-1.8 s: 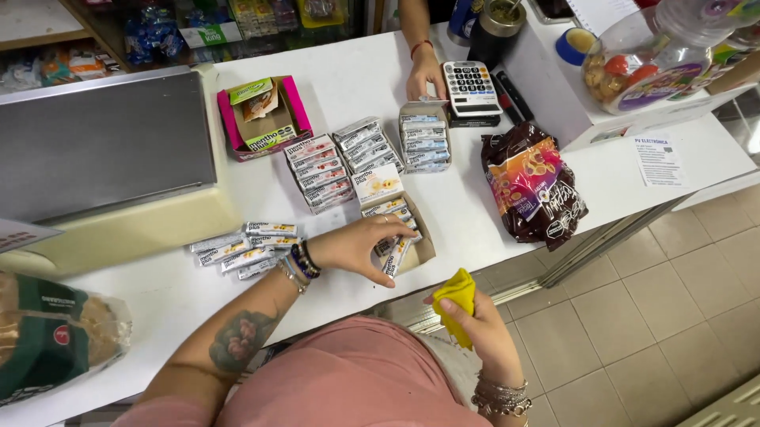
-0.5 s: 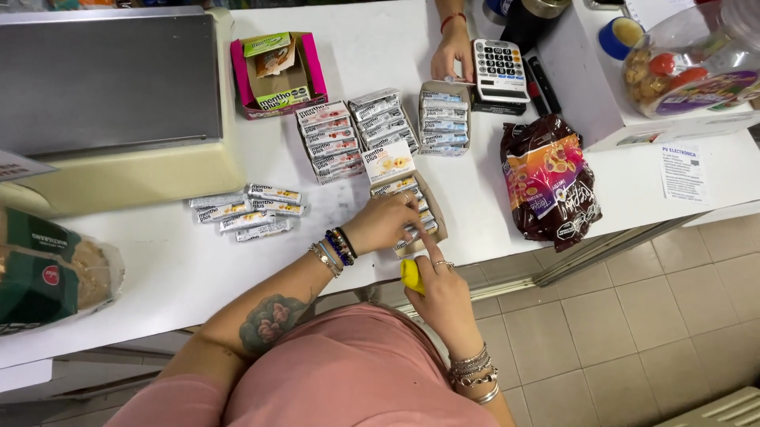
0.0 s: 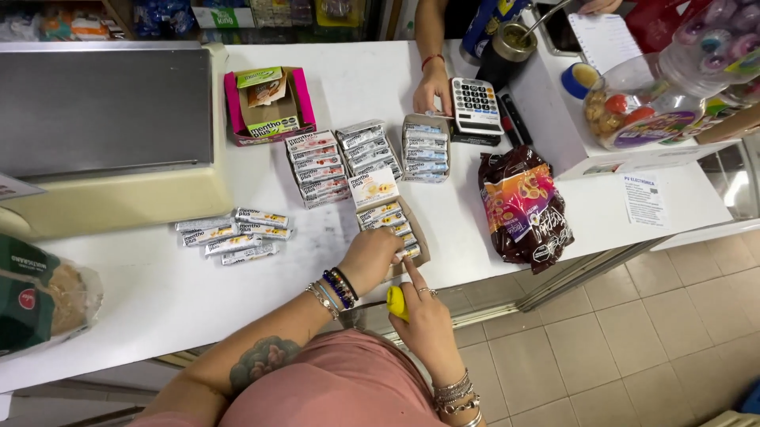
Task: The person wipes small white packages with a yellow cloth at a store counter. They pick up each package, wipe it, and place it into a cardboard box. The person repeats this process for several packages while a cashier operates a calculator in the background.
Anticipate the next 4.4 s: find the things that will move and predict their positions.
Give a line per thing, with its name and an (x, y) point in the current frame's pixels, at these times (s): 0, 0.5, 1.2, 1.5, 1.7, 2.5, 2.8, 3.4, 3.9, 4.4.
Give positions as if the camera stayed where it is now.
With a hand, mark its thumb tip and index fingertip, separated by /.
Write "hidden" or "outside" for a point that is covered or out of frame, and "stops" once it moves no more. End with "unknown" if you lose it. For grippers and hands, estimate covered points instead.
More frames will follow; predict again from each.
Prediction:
yellow cloth: (397, 301) (393, 311) (340, 314) (338, 320) (354, 317) (409, 312) (402, 307) (416, 311) (449, 305) (489, 305)
small white mint pack: (233, 244) (233, 244) (239, 248) (233, 254) (244, 252) (378, 303) (376, 301) (404, 291) (425, 290) (403, 263)
left hand: (390, 256)/(385, 263) (361, 247)/(358, 236) (223, 268)/(217, 250) (211, 272)/(209, 259) (223, 274)/(211, 262) (345, 317)/(354, 305) (352, 321)/(360, 307) (387, 304)/(390, 287) (411, 318)/(410, 288) (400, 275)/(391, 264)
right hand: (394, 315)/(402, 297) (391, 324)/(395, 304) (319, 311)/(323, 304) (322, 316)/(318, 316) (351, 306)/(347, 290) (432, 287)/(395, 277) (412, 285)/(386, 273) (419, 284)/(413, 277) (442, 282)/(445, 279) (480, 287)/(479, 274)

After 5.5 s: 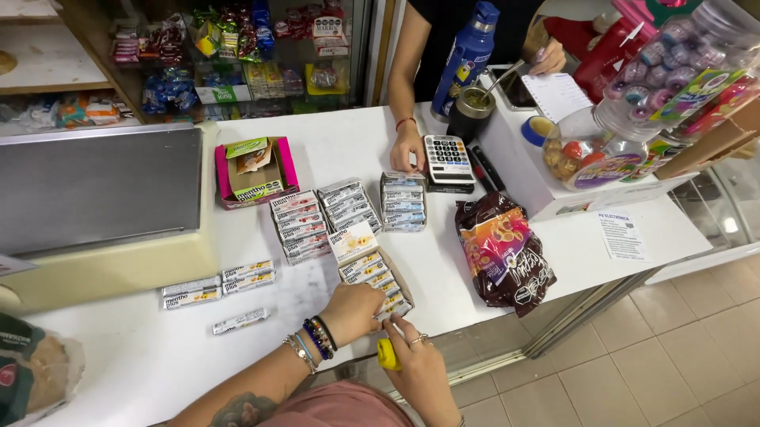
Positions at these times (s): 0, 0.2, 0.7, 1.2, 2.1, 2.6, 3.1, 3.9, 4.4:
yellow cloth: (387, 353) (386, 355) (377, 350) (391, 341) (374, 377) (266, 389) (259, 418) outside (345, 414)
small white mint pack: (240, 320) (240, 320) (240, 320) (240, 320) (240, 320) (239, 348) (224, 394) outside (321, 375)
left hand: (379, 324)/(374, 314) (376, 323)/(371, 317) (378, 326)/(371, 265) (383, 319)/(366, 274) (236, 339)/(220, 315) (227, 364)/(242, 340) outside/(202, 401) outside/(274, 410) (321, 419)/(329, 339)
right hand: (386, 360)/(386, 324) (387, 360)/(387, 320) (386, 359)/(388, 327) (387, 348)/(387, 317) (385, 348)/(376, 344) (269, 383)/(278, 347) (246, 409)/(256, 386) (297, 426)/(296, 413) (353, 405)/(318, 388)

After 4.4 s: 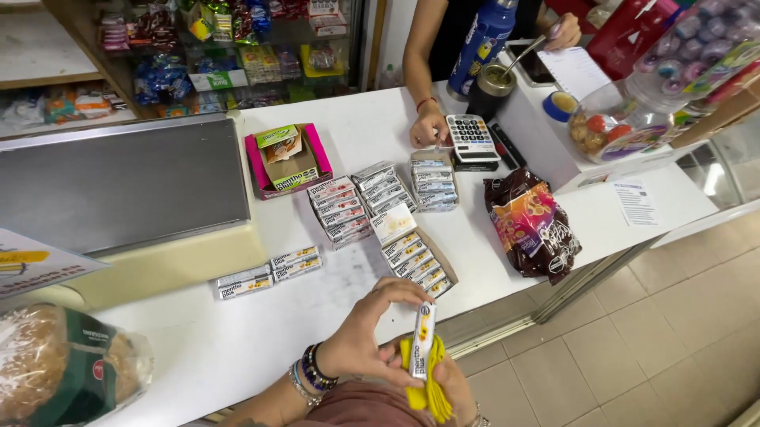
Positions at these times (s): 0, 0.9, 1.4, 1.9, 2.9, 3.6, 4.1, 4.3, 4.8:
yellow cloth: (427, 377) (493, 315) (472, 304) (442, 325) (409, 351) (428, 365) (451, 383) (456, 374) (492, 337)
small white mint pack: (422, 340) (406, 237) (401, 242) stops
small white mint pack: (246, 287) (246, 287) (246, 287) (245, 286) (400, 328) (409, 362) (450, 355) (458, 345) (412, 262)
left hand: (422, 380)/(421, 308) (393, 256)/(408, 227) (402, 255)/(394, 234) (241, 304)/(233, 287) (386, 344)/(394, 322) (412, 390)/(439, 323) (458, 392)/(474, 321) (461, 380)/(474, 312) (404, 286)/(430, 250)
right hand: (437, 368)/(394, 356) (484, 301)/(470, 301) (465, 294)/(453, 296) (445, 317)/(437, 310) (406, 336)/(401, 321) (419, 353)/(407, 341) (455, 384)/(415, 367) (456, 377)/(426, 357) (482, 331)/(465, 326)

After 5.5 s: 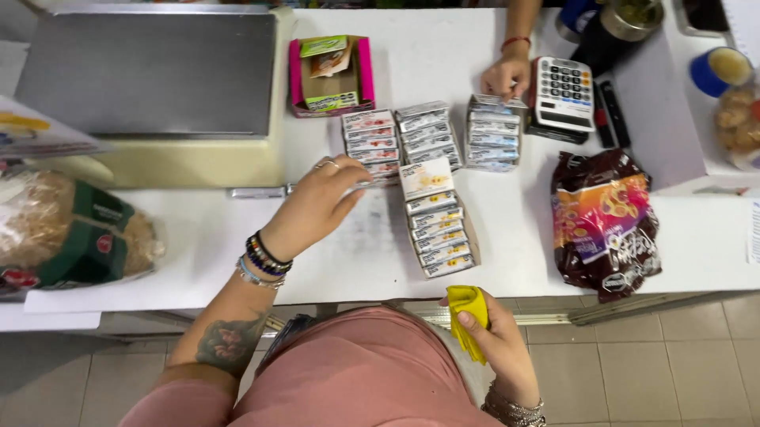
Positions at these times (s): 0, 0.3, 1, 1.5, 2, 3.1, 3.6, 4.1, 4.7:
yellow cloth: (467, 318) (424, 308) (376, 314) (401, 323) (413, 346) (441, 358) (526, 365) (510, 357) (433, 318)
small white mint pack: (313, 199) (313, 199) (327, 217) (405, 296) (414, 315) (447, 321) (445, 234) (446, 229) (437, 232)
left hand: (361, 192)/(370, 179) (278, 219)/(282, 205) (309, 232)/(310, 219) (378, 313)/(388, 291) (383, 323)/(449, 300) (431, 361)/(475, 290) (445, 245)/(466, 220) (436, 233)/(446, 219) (297, 210)/(301, 193)
right hand: (459, 311)/(446, 305) (414, 303)/(406, 292) (374, 297)/(374, 276) (400, 303)/(402, 280) (408, 319)/(411, 310) (446, 345)/(421, 323) (538, 343)/(516, 332) (516, 334)/(503, 324) (436, 299)/(423, 282)

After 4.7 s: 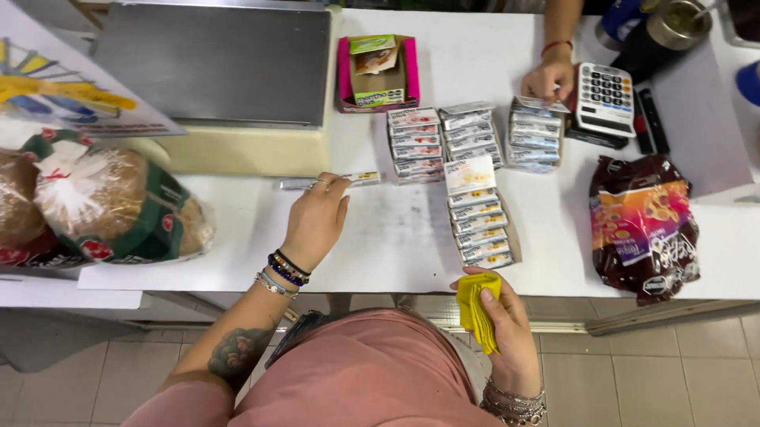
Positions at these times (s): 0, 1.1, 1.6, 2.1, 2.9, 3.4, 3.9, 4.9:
yellow cloth: (479, 307) (423, 309) (430, 317) (457, 354) (496, 322) (599, 332) (563, 304) (386, 277)
small white mint pack: (356, 179) (422, 282) (420, 297) (465, 302) (498, 267) (483, 233) (486, 238) (486, 238)
small white mint pack: (299, 184) (299, 184) (299, 184) (299, 184) (299, 184) (299, 184) (299, 184) (361, 237)
left hand: (344, 198)/(348, 182) (395, 311)/(441, 265) (404, 321)/(461, 271) (442, 338)/(502, 272) (496, 307)/(516, 225) (465, 246)/(510, 239) (389, 174)/(433, 147) (350, 249)/(351, 227)
right hand: (482, 288)/(468, 272) (417, 286)/(417, 280) (416, 300)/(424, 293) (440, 344)/(432, 311) (480, 310)/(478, 304) (603, 310)/(596, 300) (566, 286)/(559, 264) (398, 268)/(400, 242)

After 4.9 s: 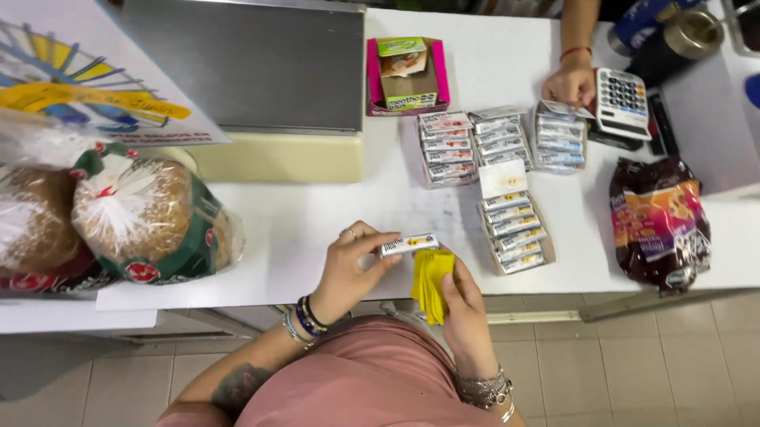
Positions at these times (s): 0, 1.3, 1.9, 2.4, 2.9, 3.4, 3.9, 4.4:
yellow cloth: (431, 282) (436, 337) (616, 303) (613, 280) (571, 275) (555, 282) (465, 266) (486, 208)
cardboard box of yellow-and-white mint packs: (513, 222) (513, 222) (513, 222) (513, 222) (510, 221) (493, 214) (403, 183) (456, 186)
small white mint pack: (408, 244) (424, 314) (537, 252) (531, 255) hidden hidden hidden hidden
left hand: (399, 256)/(399, 234) (413, 350)/(454, 283) (547, 270)/(554, 237) (524, 264)/(528, 252) (495, 232)/(475, 236) (475, 234)/(474, 227) (442, 219)/(372, 158) (479, 239)/(449, 161)
right hand: (446, 274)/(441, 246) (423, 330)/(419, 314) (626, 285)/(612, 279) (605, 269)/(589, 263) (563, 277)/(548, 226) (542, 280)/(531, 227) (453, 267)/(438, 212) (466, 175)/(450, 178)

